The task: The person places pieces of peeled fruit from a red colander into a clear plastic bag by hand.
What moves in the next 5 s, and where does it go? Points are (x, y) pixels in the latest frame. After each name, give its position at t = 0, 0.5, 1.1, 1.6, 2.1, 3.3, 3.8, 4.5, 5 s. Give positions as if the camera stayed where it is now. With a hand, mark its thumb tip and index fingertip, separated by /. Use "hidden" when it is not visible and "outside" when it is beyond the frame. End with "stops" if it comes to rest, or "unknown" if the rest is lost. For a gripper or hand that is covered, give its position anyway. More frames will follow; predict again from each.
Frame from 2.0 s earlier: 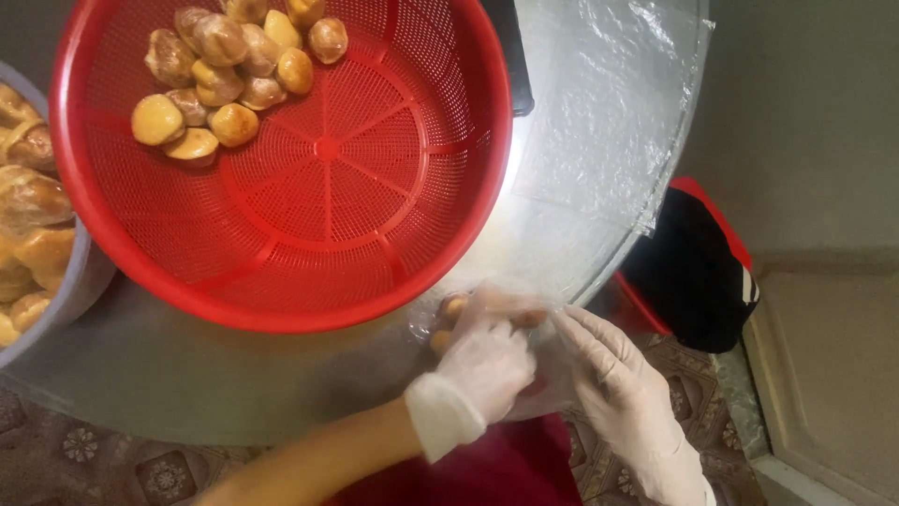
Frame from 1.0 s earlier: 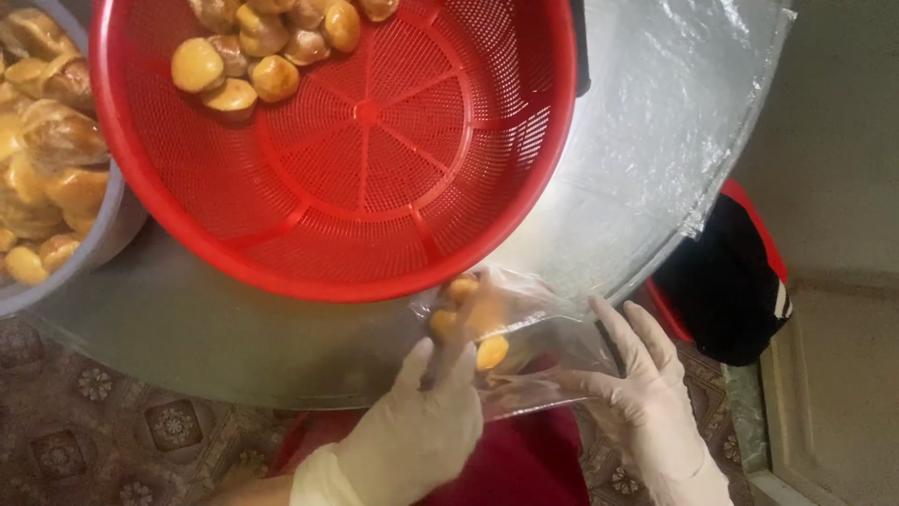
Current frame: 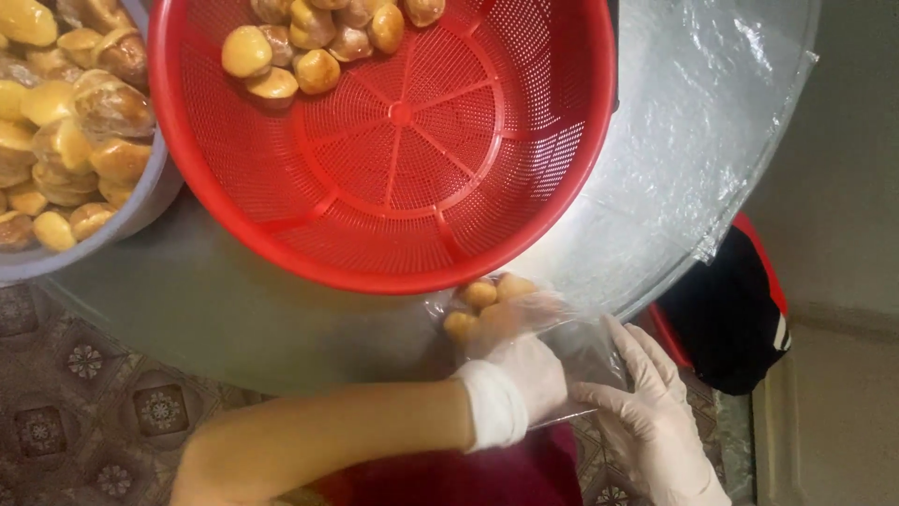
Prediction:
clear plastic bag being filled: (531, 344) (532, 342) (518, 357) (520, 357) (528, 347) (537, 342) (543, 346) (505, 359) (480, 365)
brownish yellow peeled fruit piece: outside outside outside (436, 36) hidden hidden hidden hidden hidden
left hand: (530, 392)/(527, 395) (532, 385)/(526, 369) (343, 34)/outside (447, 77)/(435, 2) (534, 379)/(530, 375) (513, 340)/(509, 332) (475, 343)/(503, 339) (430, 366)/(441, 331) (402, 371)/(420, 324)
right hand: (576, 393)/(595, 329) (583, 400)/(571, 362) (581, 394)/(578, 352) (592, 404)/(592, 328) (603, 362)/(574, 311) (602, 339)/(547, 313) (593, 385)/(580, 329) (580, 380)/(567, 332) (553, 373)/(525, 327)

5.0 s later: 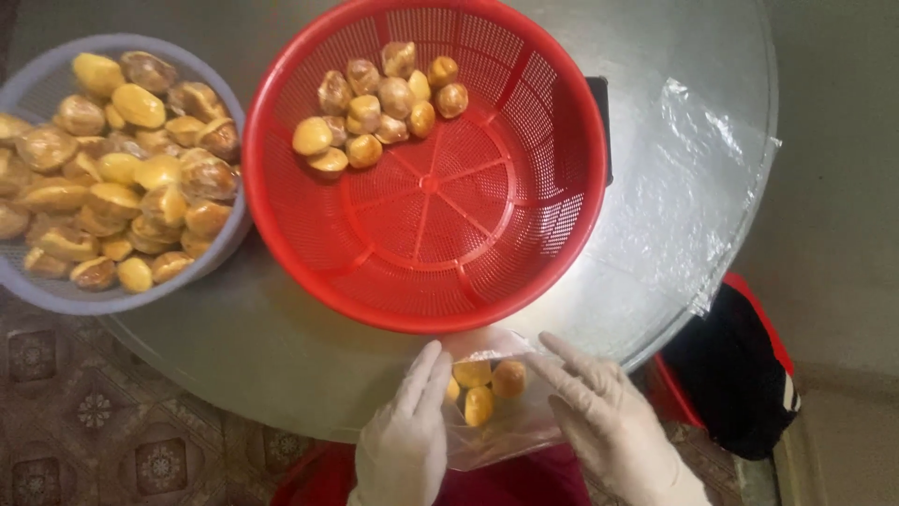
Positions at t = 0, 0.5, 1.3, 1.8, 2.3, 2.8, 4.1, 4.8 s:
clear plastic bag being filled: (494, 395) (489, 388) (487, 376) (502, 389) (489, 389) (488, 377) (503, 398) (502, 389)
orange oval peeled fruit piece: (421, 118) (421, 118) (419, 118) (558, 213) hidden hidden hidden hidden
round tan peeled fruit piece: (396, 97) (396, 97) (396, 97) (396, 97) (396, 97) (396, 97) (396, 97) (469, 126)
left hand: (424, 402)/(441, 358) (429, 406)/(449, 356) (440, 388)/(451, 353) (426, 395)/(454, 347) (429, 400)/(460, 350) (425, 416)/(462, 359) (441, 400)/(467, 355) (453, 393)/(473, 352)
right hand: (560, 403)/(534, 357) (430, 187)/(408, 154) (426, 134)/(422, 131) (535, 225)/(535, 191) (491, 393)/(478, 382) (497, 346)/(475, 336) (512, 241)/(496, 217) (465, 133)/(461, 121)

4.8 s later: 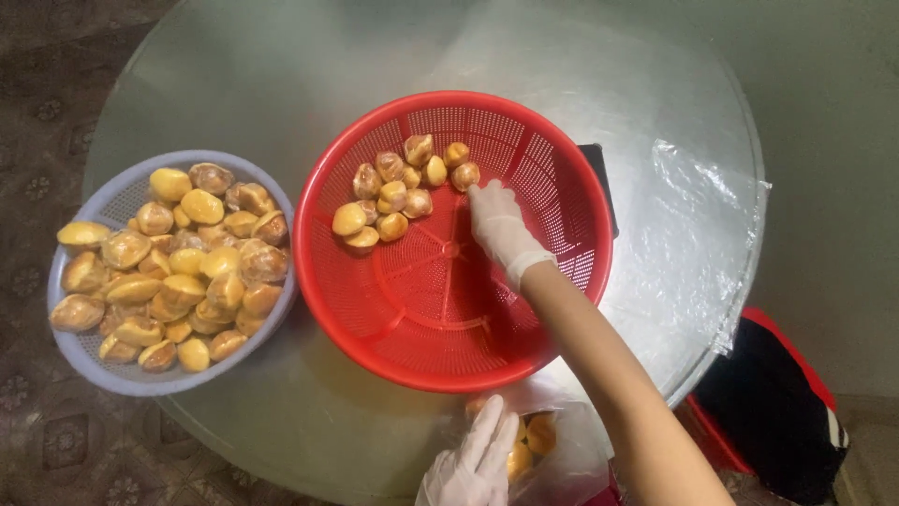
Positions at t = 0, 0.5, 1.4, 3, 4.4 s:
round tan peeled fruit piece: (483, 198) (527, 301) hidden hidden hidden
pale mottled peeled fruit piece: (417, 202) (417, 202) (417, 202) (417, 202) (455, 222)
left hand: (493, 454)/(509, 411) (479, 450)/(504, 411) (476, 461)/(504, 416) (495, 489)/(501, 418) outside/(526, 477)
right hand: (481, 206)/(476, 196) (516, 318)/(505, 302) (491, 426)/(494, 425) (508, 312)/(484, 292) (448, 206)/(441, 202)

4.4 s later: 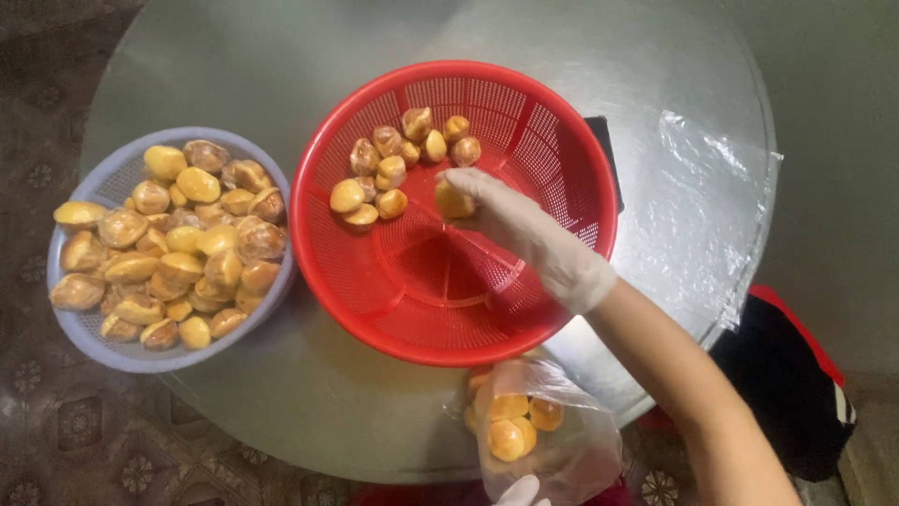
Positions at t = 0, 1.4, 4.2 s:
round yellow peeled fruit piece: (347, 195) (347, 195) (523, 287)
left hand: (521, 481)/(526, 452) (542, 495)/(530, 503) (540, 503)/(535, 490)
right hand: (446, 182)/(440, 179) (514, 452)/(530, 420) (517, 318)/(493, 269)

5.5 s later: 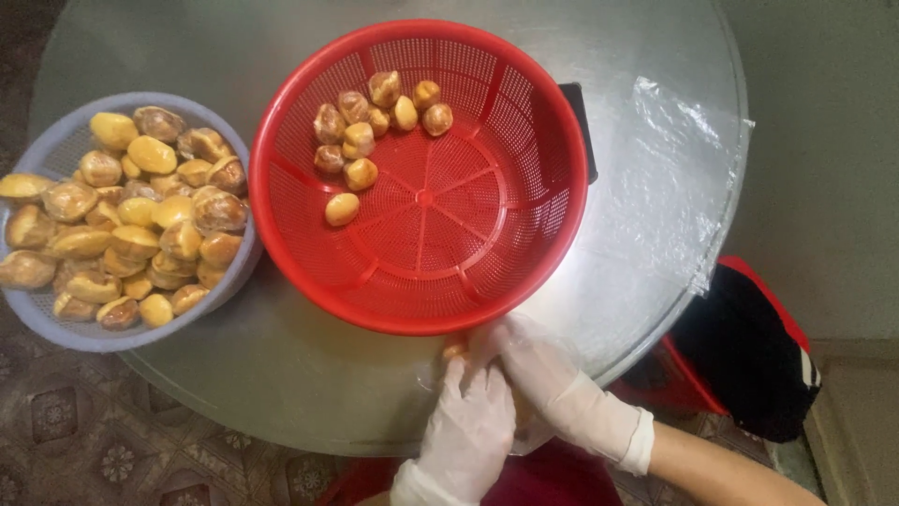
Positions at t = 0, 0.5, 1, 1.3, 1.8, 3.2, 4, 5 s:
left hand: (496, 405)/(499, 379) (492, 387)/(487, 353) (496, 387)/(494, 365) (489, 380)/(494, 347) (493, 383)/(494, 354) (480, 376)/(491, 346) (517, 359)/(523, 340) (507, 360)/(511, 339)
right hand: (515, 420)/(496, 350) (501, 408)/(484, 360) (490, 280)/(486, 270) (438, 199)/(432, 198) (383, 184)/(331, 170) (530, 354)/(524, 344) (557, 355)/(552, 335) (560, 369)/(540, 349)

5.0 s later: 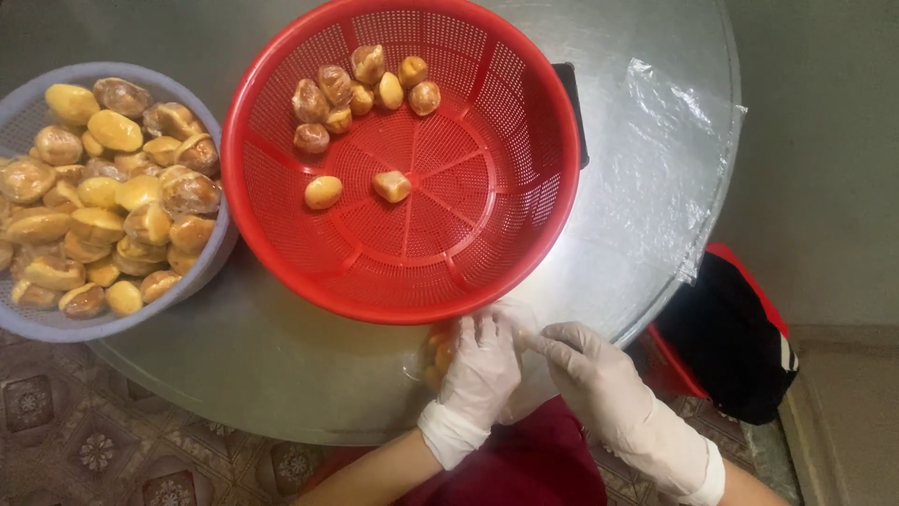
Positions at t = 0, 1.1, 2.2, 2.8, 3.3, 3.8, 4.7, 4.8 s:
left hand: (497, 347)/(500, 326) (459, 365)/(468, 358) (395, 207)/(407, 187) (515, 401)/(511, 379) (496, 361)/(508, 346) (500, 375)/(514, 350) (489, 379)/(496, 387) (490, 381)/(498, 388)
right hand: (550, 357)/(530, 336) (558, 362)/(515, 329) (556, 360)/(548, 353) (561, 379)/(504, 331) (552, 375)/(518, 342) (561, 380)/(505, 333) (566, 388)/(516, 335) (565, 386)/(514, 334)

